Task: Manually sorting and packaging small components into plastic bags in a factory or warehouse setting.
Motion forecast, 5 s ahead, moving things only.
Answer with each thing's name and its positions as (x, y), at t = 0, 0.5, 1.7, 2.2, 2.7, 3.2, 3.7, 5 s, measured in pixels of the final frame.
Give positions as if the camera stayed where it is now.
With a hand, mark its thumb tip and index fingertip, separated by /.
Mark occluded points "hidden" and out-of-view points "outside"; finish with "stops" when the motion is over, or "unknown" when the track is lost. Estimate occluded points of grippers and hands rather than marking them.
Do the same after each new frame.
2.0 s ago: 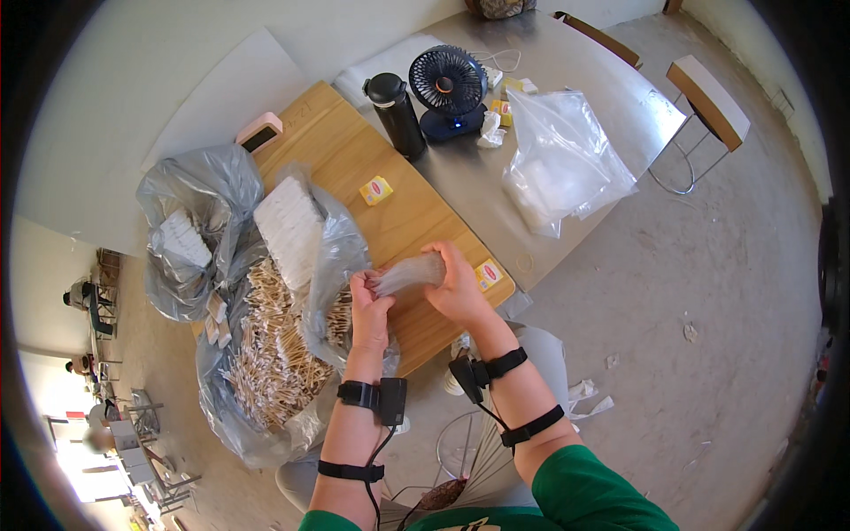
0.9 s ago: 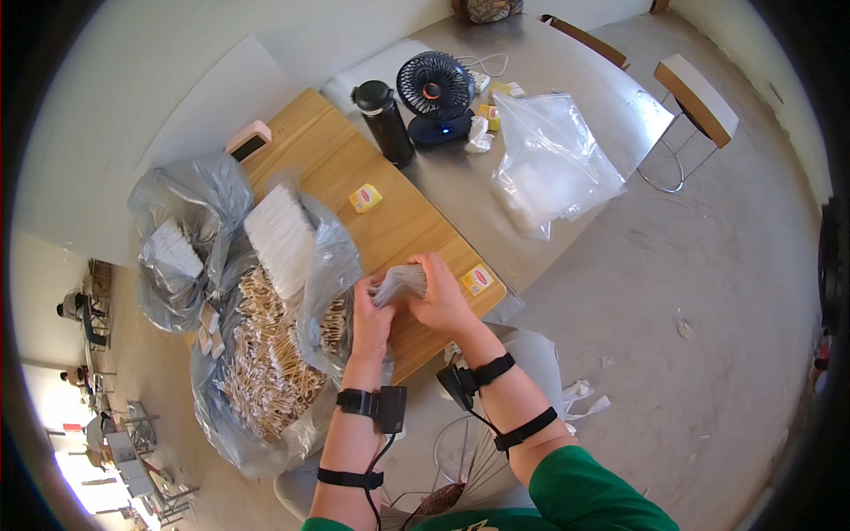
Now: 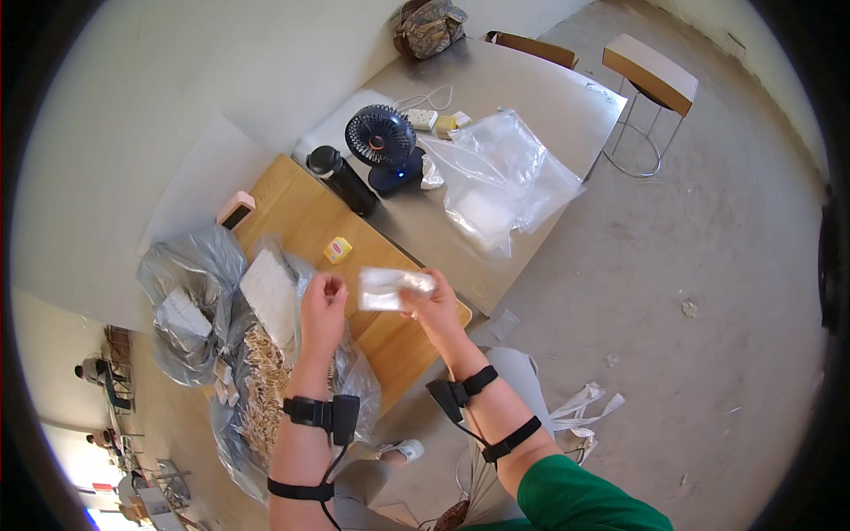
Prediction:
stack of small clear plastic bags: (394, 288) (425, 269) (396, 366) (324, 501) (331, 506) (328, 505) (328, 498) (262, 468)
large clear zip bag of small bags: (478, 199) (480, 202) (243, 445) (292, 477) (307, 464) (310, 462) (311, 470) (278, 488)
left hand: (344, 292)/(341, 281) (447, 189)/(458, 172) (228, 435)/(220, 429) (294, 494)/(289, 486) (313, 466)/(321, 452) (316, 465)/(321, 458) (314, 469)/(322, 459) (264, 499)/(259, 496)
right hand: (401, 292)/(409, 277) (427, 273)/(440, 263) (401, 372)/(402, 350) (325, 483)/(306, 486) (338, 493)/(323, 498) (336, 491)/(322, 497) (335, 482)/(320, 489) (262, 469)/(257, 455)

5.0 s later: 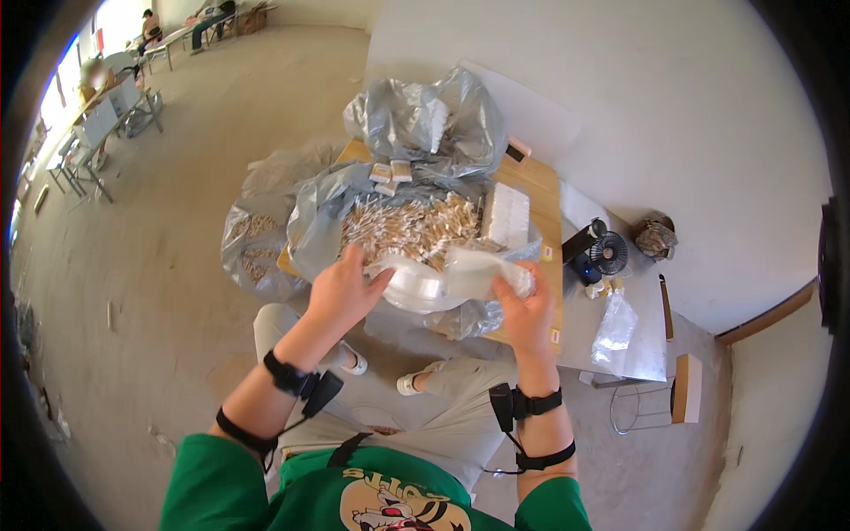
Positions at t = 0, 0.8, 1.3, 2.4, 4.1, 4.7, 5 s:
stack of small clear plastic bags: (486, 275) (504, 325) (514, 343) (412, 300) (407, 306) (400, 303) (417, 301)
large clear zip bag of small bags: (413, 284) (417, 279) (421, 257) (427, 272) (412, 300) (411, 296) (424, 295)
left hand: (391, 274)/(370, 262) (398, 265)/(403, 295) (431, 227)/(420, 238) (416, 286)/(413, 283) (455, 320)/(450, 315) (455, 314)/(443, 314) (451, 310)/(442, 309)
right hand: (496, 277)/(506, 270) (511, 329)/(519, 323) (523, 348)/(530, 340) (426, 286)/(420, 264) (422, 305)/(413, 298) (407, 295)/(407, 291) (430, 304)/(433, 284)

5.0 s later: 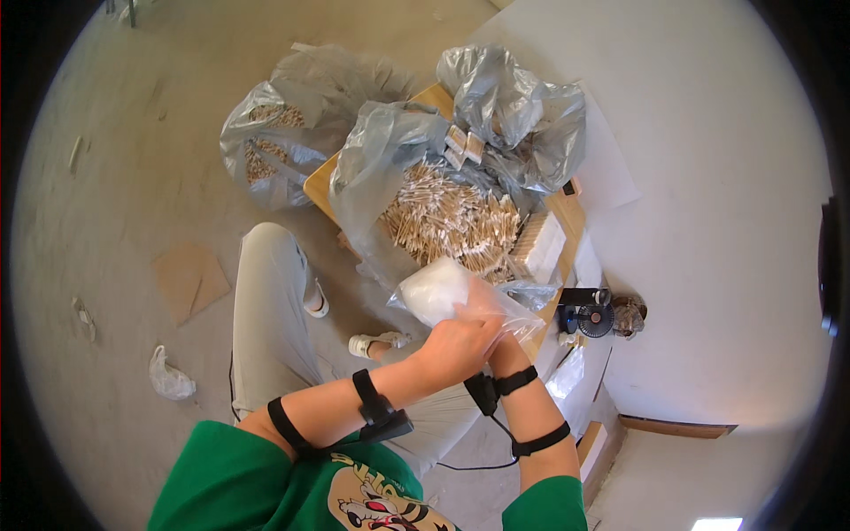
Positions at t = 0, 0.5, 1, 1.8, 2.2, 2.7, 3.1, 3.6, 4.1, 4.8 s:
large clear zip bag of small bags: (458, 299) (459, 304) (463, 300) (484, 304) (483, 295) (602, 340) (598, 337) (556, 332) (506, 330) (495, 327)
left hand: (496, 338)/(488, 333) (482, 336)/(468, 337) (474, 324)/(460, 326) (483, 264)/(463, 265) (495, 250)/(477, 245) (440, 231)/(436, 219) (513, 295)/(515, 283) (480, 280)/(485, 284) (516, 290)/(505, 262) (495, 288)/(499, 276)
right hand: (450, 303)/(459, 282) (435, 295)/(439, 292) (431, 285)/(434, 285) (486, 295)/(490, 286) (495, 295)/(502, 288) (616, 287)/(615, 286) (645, 338)/(635, 340) (598, 326)/(593, 333) (510, 308)/(507, 311) (480, 315)/(477, 308)

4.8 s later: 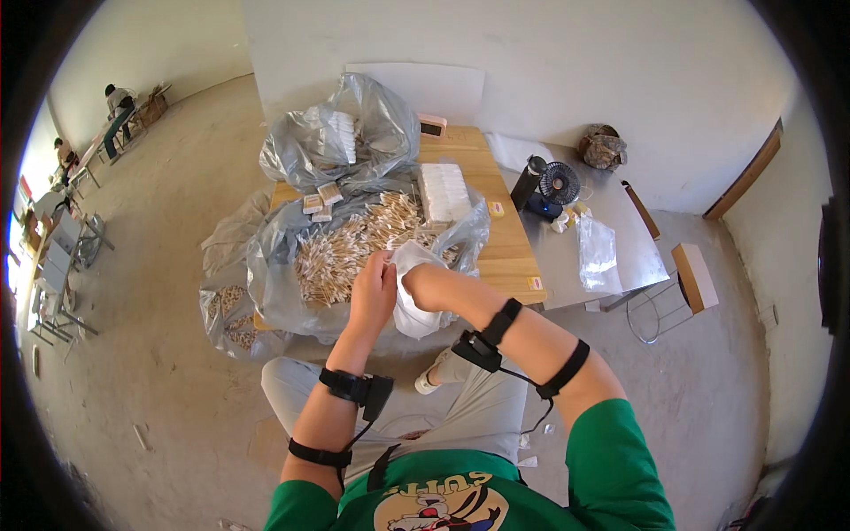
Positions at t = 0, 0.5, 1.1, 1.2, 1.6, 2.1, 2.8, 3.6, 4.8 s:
large clear zip bag of small bags: (416, 295) (413, 297) (420, 281) (426, 281) (437, 262) (574, 221) (566, 236) stops
left hand: (396, 268)/(392, 257) (399, 267)/(401, 256) (398, 244)/(394, 234) (403, 243)/(399, 232) (372, 253)/(363, 238) (354, 311)/(333, 284) (353, 315)/(329, 288) (367, 307)/(340, 280) (336, 231)/(332, 224)
right hand: (412, 294)/(409, 291) (399, 303)/(394, 290) (435, 274)/(444, 259) (439, 283)/(450, 267) (463, 245)/(469, 246) (585, 200)/(591, 205) (578, 226)/(582, 231) (439, 285)/(436, 267) (451, 312)/(450, 293)

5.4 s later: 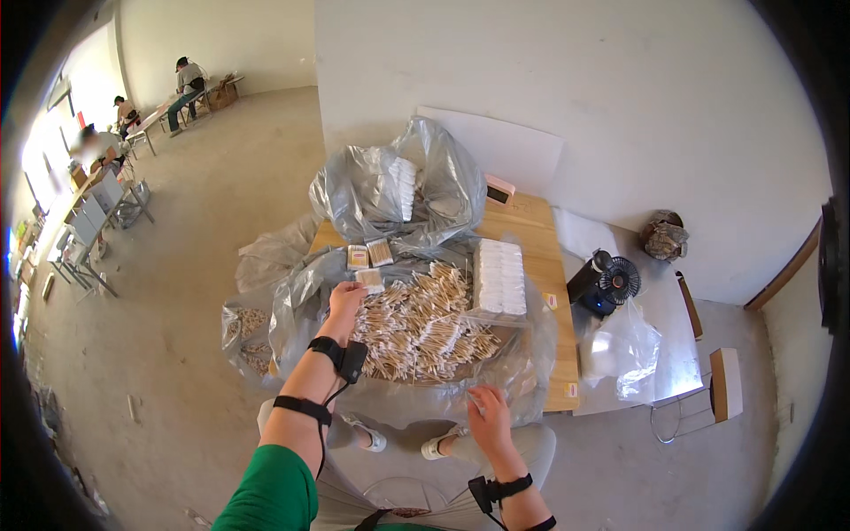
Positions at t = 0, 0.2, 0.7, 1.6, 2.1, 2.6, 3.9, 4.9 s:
small clear cotton swab packet: (369, 281) (406, 306) (426, 376) (423, 400) (423, 393) (421, 397) (421, 398) (421, 360)
left hand: (366, 294)/(362, 290) (395, 322)/(392, 317) (414, 388)/(412, 383) (427, 407)/(422, 407) (423, 407)/(420, 407) (421, 406)/(416, 406) (421, 418)/(414, 415) (418, 351)/(414, 350)
right hand: (473, 403)/(474, 390) (462, 373)/(464, 366) (440, 368)/(440, 372) (435, 417)/(431, 400) (431, 410)/(432, 395) (443, 402)/(444, 390) (445, 401)/(444, 393) (432, 342)/(434, 345)

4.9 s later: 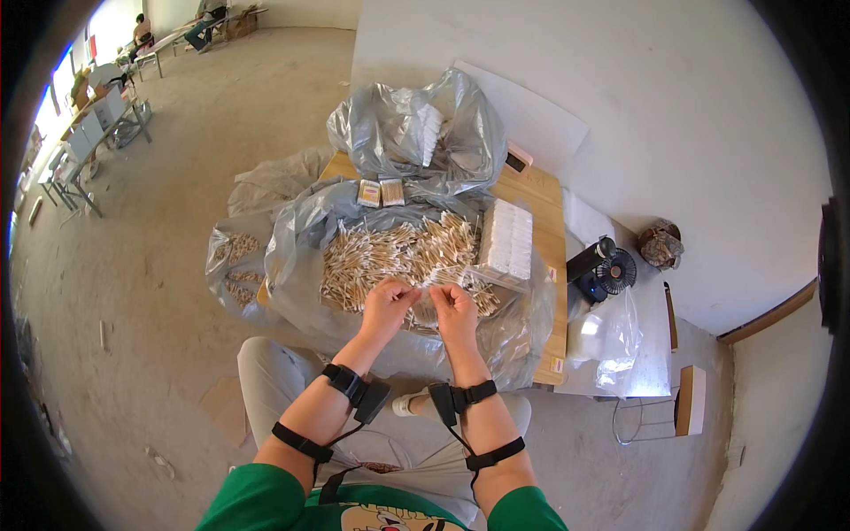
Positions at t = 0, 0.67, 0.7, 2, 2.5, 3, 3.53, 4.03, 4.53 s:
small clear cotton swab packet: (421, 305) (422, 314) (421, 314) (391, 306) (390, 316) (413, 325) (471, 361) (542, 331) (551, 330)
small yellow label card: hidden hidden hidden (442, 322) (557, 360) (550, 360) (558, 365) stops
left hand: (418, 296)/(413, 294) (408, 294)/(399, 308) (409, 293)/(399, 308) (367, 280)/(358, 294) (366, 290)/(366, 306) (392, 300)/(390, 317) (454, 337)/(449, 344) (385, 302)/(385, 313) (358, 239)/(359, 234)
right hand: (434, 289)/(434, 293) (442, 301)/(437, 308) (443, 301)/(435, 309) (434, 327)/(441, 316) (559, 367)/(558, 362) (552, 360)/(561, 356) (484, 370)/(493, 355) (558, 337)/(567, 329) (485, 327)/(505, 304)

